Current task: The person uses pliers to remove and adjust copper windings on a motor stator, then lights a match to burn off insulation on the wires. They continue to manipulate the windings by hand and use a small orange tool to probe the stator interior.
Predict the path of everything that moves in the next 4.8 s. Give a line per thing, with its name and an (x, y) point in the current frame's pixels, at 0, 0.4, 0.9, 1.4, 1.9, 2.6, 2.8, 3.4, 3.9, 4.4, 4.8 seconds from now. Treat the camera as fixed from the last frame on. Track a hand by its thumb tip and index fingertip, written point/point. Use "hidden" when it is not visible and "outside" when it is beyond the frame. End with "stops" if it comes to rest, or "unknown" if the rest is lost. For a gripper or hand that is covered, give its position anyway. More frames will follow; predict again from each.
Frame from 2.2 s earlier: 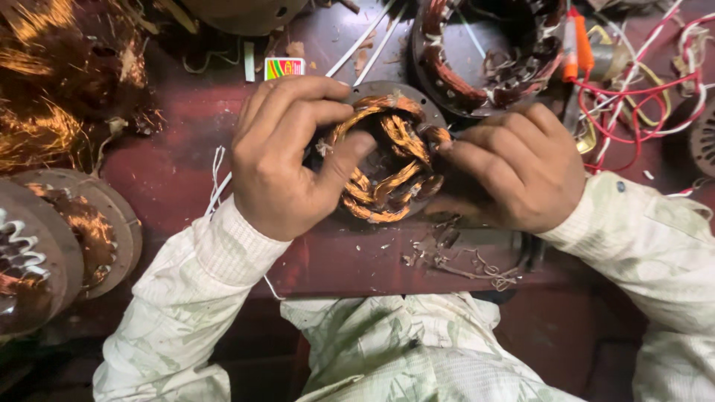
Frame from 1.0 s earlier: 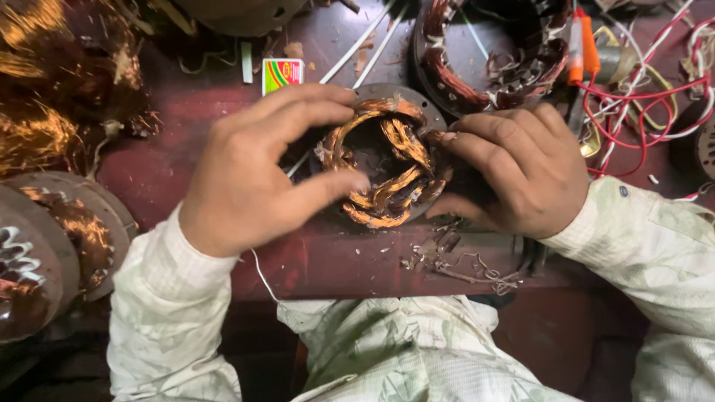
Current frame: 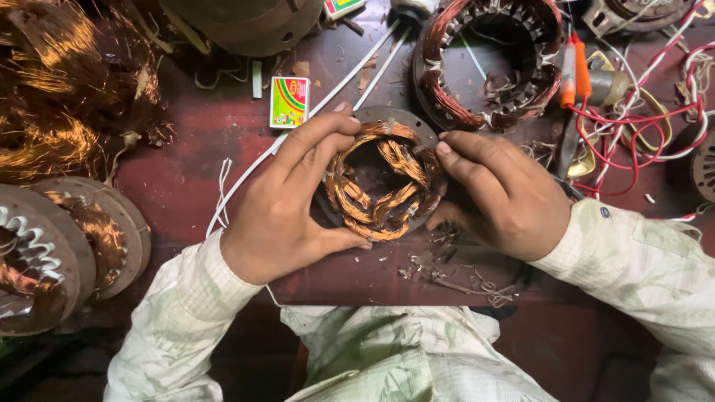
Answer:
motor stator with loose copper windings: (380, 174) (380, 180) (392, 181) (400, 200) (399, 216) (434, 263) (433, 257) (426, 222) (421, 208) (419, 156) (427, 178)
left hand: (369, 246)/(354, 139) (376, 253)/(348, 134) (378, 281)/(339, 127) (375, 259)/(359, 196) (375, 254)/(358, 212) (407, 338)/(418, 203) (411, 328)/(407, 181) (408, 271)/(384, 136) (401, 239)/(377, 131) (349, 146)/(350, 75) (358, 158)/(362, 100)
right hand: (431, 218)/(444, 146) (433, 227)/(451, 147) (439, 215)/(454, 150) (481, 238)/(479, 155) (428, 264)/(388, 153) (490, 323)/(433, 240) (483, 317)/(439, 238) (469, 272)/(437, 199) (457, 241)/(449, 169) (449, 226)/(429, 94) (448, 239)/(467, 92)

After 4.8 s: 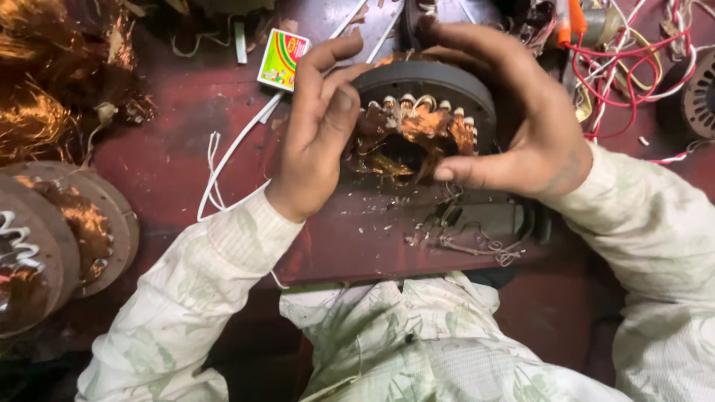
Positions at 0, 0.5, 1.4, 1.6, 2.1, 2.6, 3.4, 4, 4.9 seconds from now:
motor stator with loose copper windings: (419, 119) (410, 119) (413, 113) (411, 110) (406, 111) (404, 113) (415, 122) (416, 127) (419, 121)
left hand: (349, 100)/(347, 48) (392, 155)/(352, 95) (391, 153)/(368, 135) (411, 170)/(416, 127) (414, 184)/(423, 125) (393, 174)/(418, 115) (435, 132)/(401, 63) (436, 166)/(406, 77) (397, 190)/(445, 127)
right hand: (444, 181)/(454, 25) (449, 162)/(449, 41) (461, 119)/(443, 46) (462, 117)/(442, 45) (462, 119)/(441, 51) (452, 122)/(433, 61) (462, 99)/(450, 84) (467, 105)/(452, 83) (467, 97)/(452, 80)

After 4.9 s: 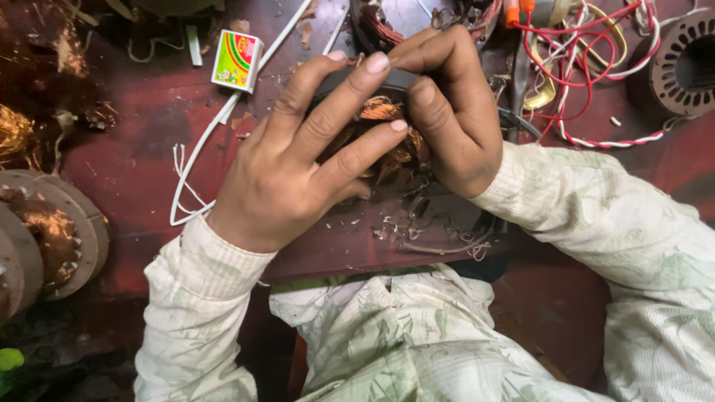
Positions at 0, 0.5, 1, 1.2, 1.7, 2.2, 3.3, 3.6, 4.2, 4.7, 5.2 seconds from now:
motor stator with loose copper windings: (378, 121) (366, 119) (359, 132) (356, 133) (340, 146) (327, 178) (330, 142) (350, 129) (298, 94) (350, 123) (349, 137)
left hand: (367, 191)/(401, 126) (370, 186)/(379, 139) (361, 181)/(319, 147) (332, 156)/(293, 133) (302, 203)/(291, 84) (291, 182)/(308, 124) (250, 175)/(240, 68) (278, 154)/(295, 70) (222, 132)/(240, 56) (284, 149)/(279, 65) (297, 138)/(296, 69)
right hand: (419, 93)/(409, 75) (422, 93)/(410, 77) (433, 96)/(408, 88) (435, 93)/(410, 88) (417, 146)/(402, 93) (397, 203)/(378, 125) (389, 152)/(390, 41) (392, 138)/(393, 35) (410, 175)/(397, 13) (415, 186)/(384, 35) (401, 201)/(369, 64)

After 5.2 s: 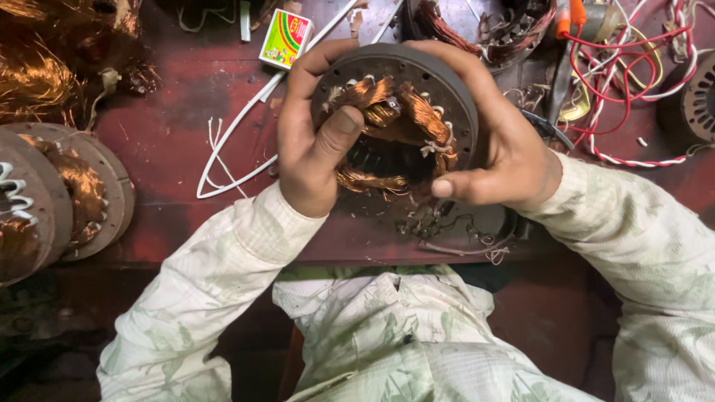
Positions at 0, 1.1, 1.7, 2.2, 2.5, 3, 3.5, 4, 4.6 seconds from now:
motor stator with loose copper windings: (395, 119) (385, 94) (398, 102) (387, 90) (386, 96) (388, 108) (402, 110) (454, 83) (440, 121)
left hand: (354, 110)/(351, 48) (381, 130)/(305, 47) (376, 149)/(337, 56) (372, 138)/(321, 39) (363, 129)/(331, 47) (372, 135)/(353, 62) (395, 147)/(354, 83) (425, 150)/(398, 87) (444, 173)/(382, 80)
right hand: (437, 189)/(422, 53) (391, 143)/(448, 27) (423, 131)/(439, 42) (424, 114)/(430, 8) (412, 85)/(422, 20) (435, 115)/(425, 52) (475, 126)/(495, 74) (516, 95)/(546, 41) (483, 147)/(539, 69)

